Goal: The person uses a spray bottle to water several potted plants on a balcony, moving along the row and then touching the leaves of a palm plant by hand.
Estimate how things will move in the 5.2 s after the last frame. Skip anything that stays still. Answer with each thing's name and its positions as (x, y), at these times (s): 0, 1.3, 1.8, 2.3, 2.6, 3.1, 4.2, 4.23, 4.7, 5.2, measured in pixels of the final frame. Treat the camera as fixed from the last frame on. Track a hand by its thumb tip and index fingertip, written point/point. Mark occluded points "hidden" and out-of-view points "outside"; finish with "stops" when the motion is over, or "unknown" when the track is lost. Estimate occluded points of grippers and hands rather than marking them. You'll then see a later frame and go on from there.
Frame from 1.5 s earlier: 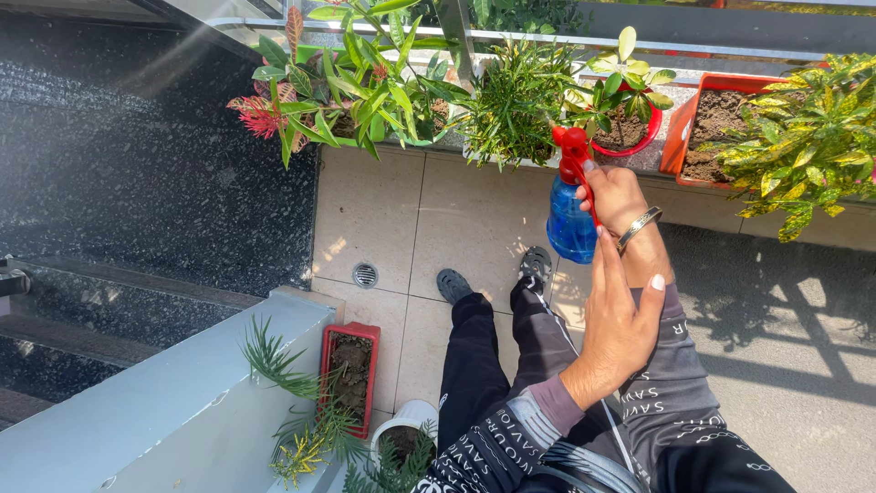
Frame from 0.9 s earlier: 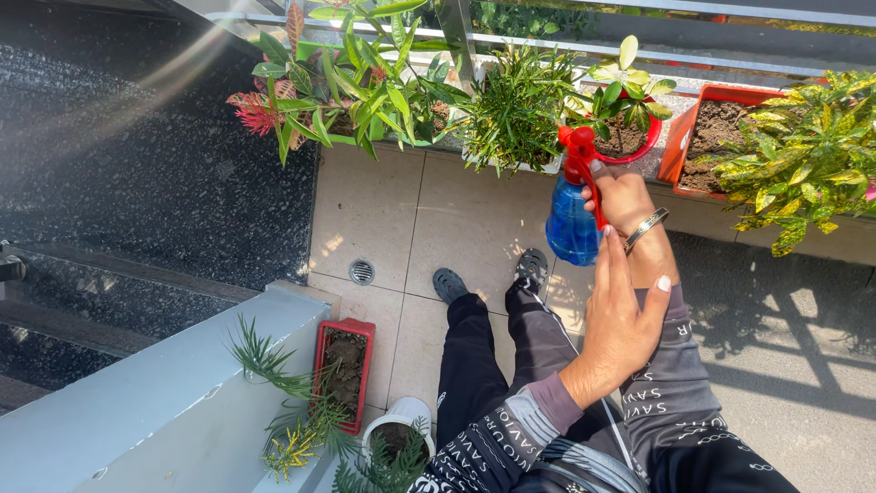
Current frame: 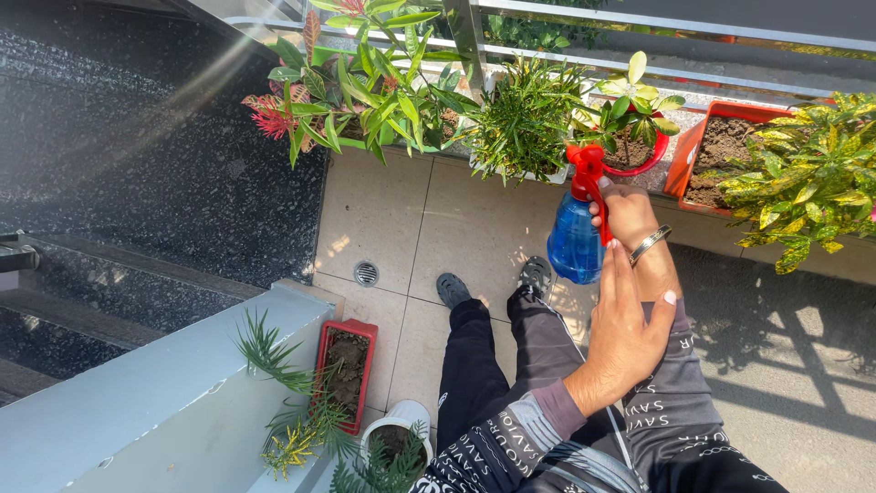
blue spray bottle with red pump top: (578, 219) (588, 238) (564, 231) (531, 242) (508, 253) (470, 246) (464, 253) (464, 253) (473, 251) (482, 252)
left hand: (671, 297)/(611, 244) (662, 321)/(613, 265) (646, 320)/(591, 271) (598, 330)/(540, 283) (542, 342)/(492, 291) (447, 335)/(426, 285) (441, 327)/(421, 281) (442, 327)/(422, 281) (458, 327)/(440, 278) (470, 330)/(453, 281)
right hand: (605, 177)/(593, 201) (620, 202)/(604, 220) (580, 204)/(571, 222) (545, 218)/(538, 233) (530, 235)/(519, 249) (497, 251)/(486, 248) (489, 248)/(478, 252) (488, 248)/(478, 251) (500, 246)/(489, 249) (510, 246)/(499, 252)

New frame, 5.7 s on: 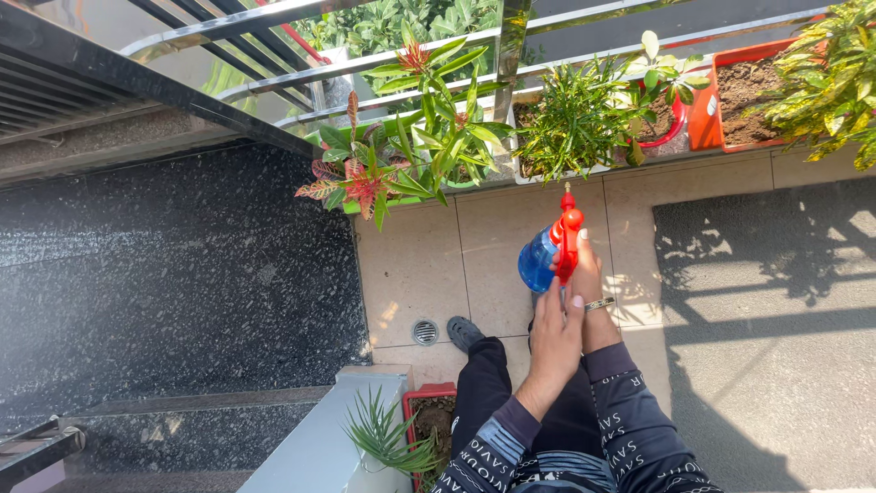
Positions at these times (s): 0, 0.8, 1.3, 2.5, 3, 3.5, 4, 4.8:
blue spray bottle with red pump top: (550, 251) (545, 251) (479, 287) (441, 316) (445, 311) (443, 305) (426, 294) (411, 279)
left hand: (578, 300)/(554, 277) (538, 269)/(531, 271) (486, 290)/(497, 299) (442, 301)/(459, 326) (436, 299)/(456, 323) (432, 292)/(452, 317) (422, 277)/(438, 306) (414, 271)/(428, 296)
right hand: (588, 232)/(561, 247) (528, 271)/(532, 277) (481, 278)/(485, 239) (413, 296)/(409, 267) (420, 299)/(415, 274) (412, 291)/(407, 268) (403, 274)/(397, 252) (391, 266)/(382, 241)

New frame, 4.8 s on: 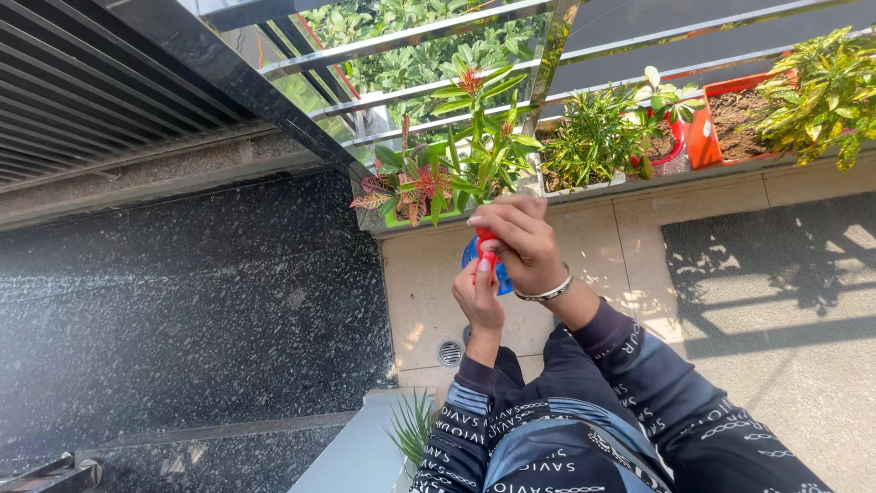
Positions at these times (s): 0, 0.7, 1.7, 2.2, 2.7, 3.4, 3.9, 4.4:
blue spray bottle with red pump top: (487, 260) (487, 265) (508, 284) (502, 282) (517, 257) (532, 248) (537, 253) (560, 254)
left hand: (482, 259)/(491, 283) (481, 263)/(489, 285) (489, 277)/(508, 295) (508, 292)/(527, 286) (527, 285)/(522, 295) (593, 280)/(554, 258) (612, 283)/(593, 274) (626, 292)/(593, 268)
right hand: (482, 242)/(478, 219) (484, 260)/(477, 243) (504, 262)/(499, 241) (512, 287)/(512, 282) (530, 259)/(519, 267) (541, 237)/(532, 250) (542, 239)/(535, 253) (562, 241)/(555, 254)

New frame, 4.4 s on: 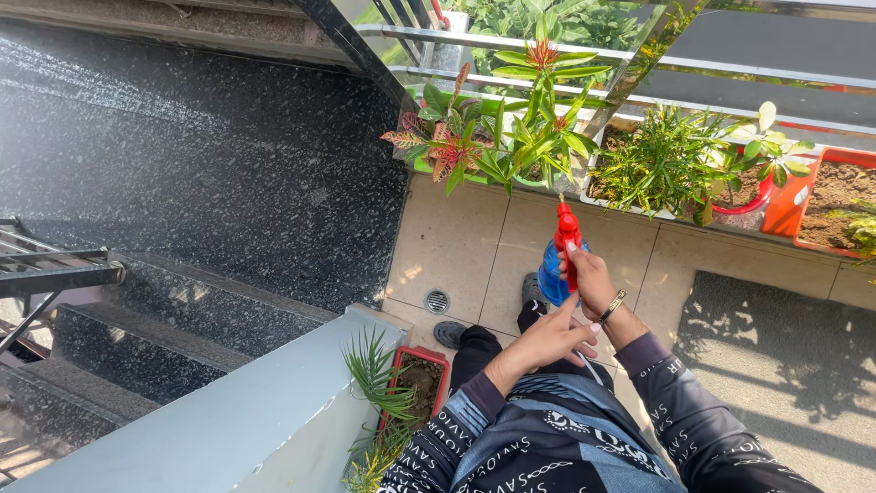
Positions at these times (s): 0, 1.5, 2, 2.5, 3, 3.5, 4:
blue spray bottle with red pump top: (563, 260) (524, 264) (520, 266) (509, 253) (513, 254) (494, 263) (505, 253)
left hand: (597, 328)/(582, 289) (573, 316)/(521, 289) (560, 316)/(513, 291) (551, 315)/(501, 276) (575, 347)/(504, 286) (569, 346)/(495, 287) (578, 343)/(505, 282)
right hand: (570, 249)/(558, 258) (521, 249)/(514, 261) (514, 251)/(508, 264) (510, 237)/(502, 249) (503, 249)/(500, 266) (490, 251)/(484, 268) (500, 244)/(494, 259)

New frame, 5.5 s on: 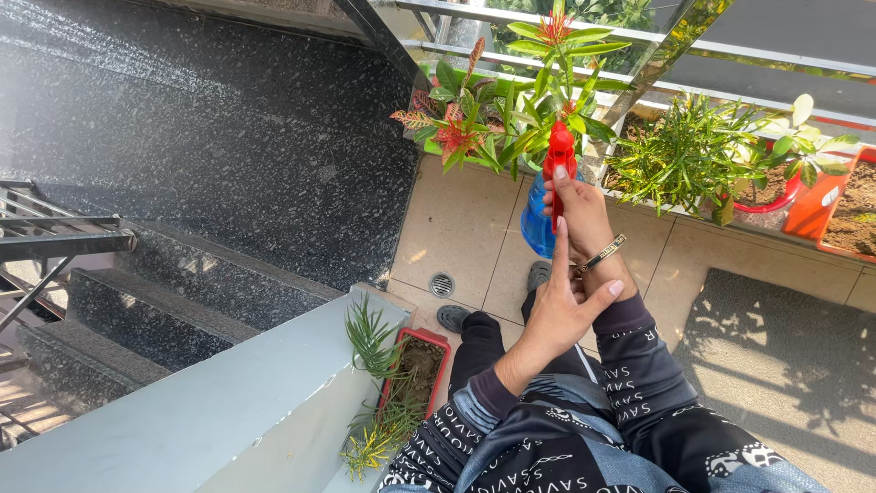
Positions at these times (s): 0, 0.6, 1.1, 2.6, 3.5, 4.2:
blue spray bottle with red pump top: (550, 196) (533, 183) (548, 172) (572, 196) (585, 214) (588, 215)
left hand: (616, 287)/(552, 221) (588, 249)/(534, 195) (597, 256)/(549, 200) (632, 276)/(584, 218) (650, 298)/(607, 238) (646, 298)/(596, 243)
right hand: (561, 172)/(547, 190) (543, 143)/(529, 164) (560, 143)/(545, 163) (583, 172)/(569, 188) (594, 192)/(579, 207) (596, 195)/(581, 209)

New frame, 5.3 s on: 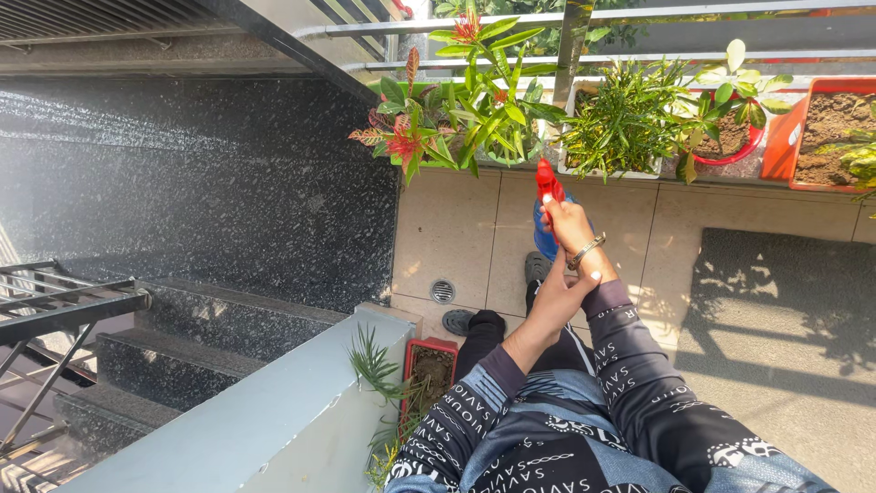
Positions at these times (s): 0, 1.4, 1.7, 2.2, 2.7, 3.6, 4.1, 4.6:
blue spray bottle with red pump top: (550, 216) (559, 210) (553, 217) (556, 214) (559, 213) (555, 211) (556, 207) (511, 230)
left hand: (597, 278)/(565, 239) (598, 274)/(569, 241) (599, 276)/(571, 244) (605, 275)/(579, 237) (609, 277)/(582, 237) (600, 275)/(573, 238) (559, 247)/(528, 220) (523, 267)/(492, 233)
right hand: (548, 199)/(543, 214) (550, 182)/(546, 198) (547, 194)/(544, 210) (547, 192)/(543, 206) (554, 191)/(549, 204) (551, 190)/(546, 205) (539, 200)/(538, 215) (498, 220)/(501, 240)

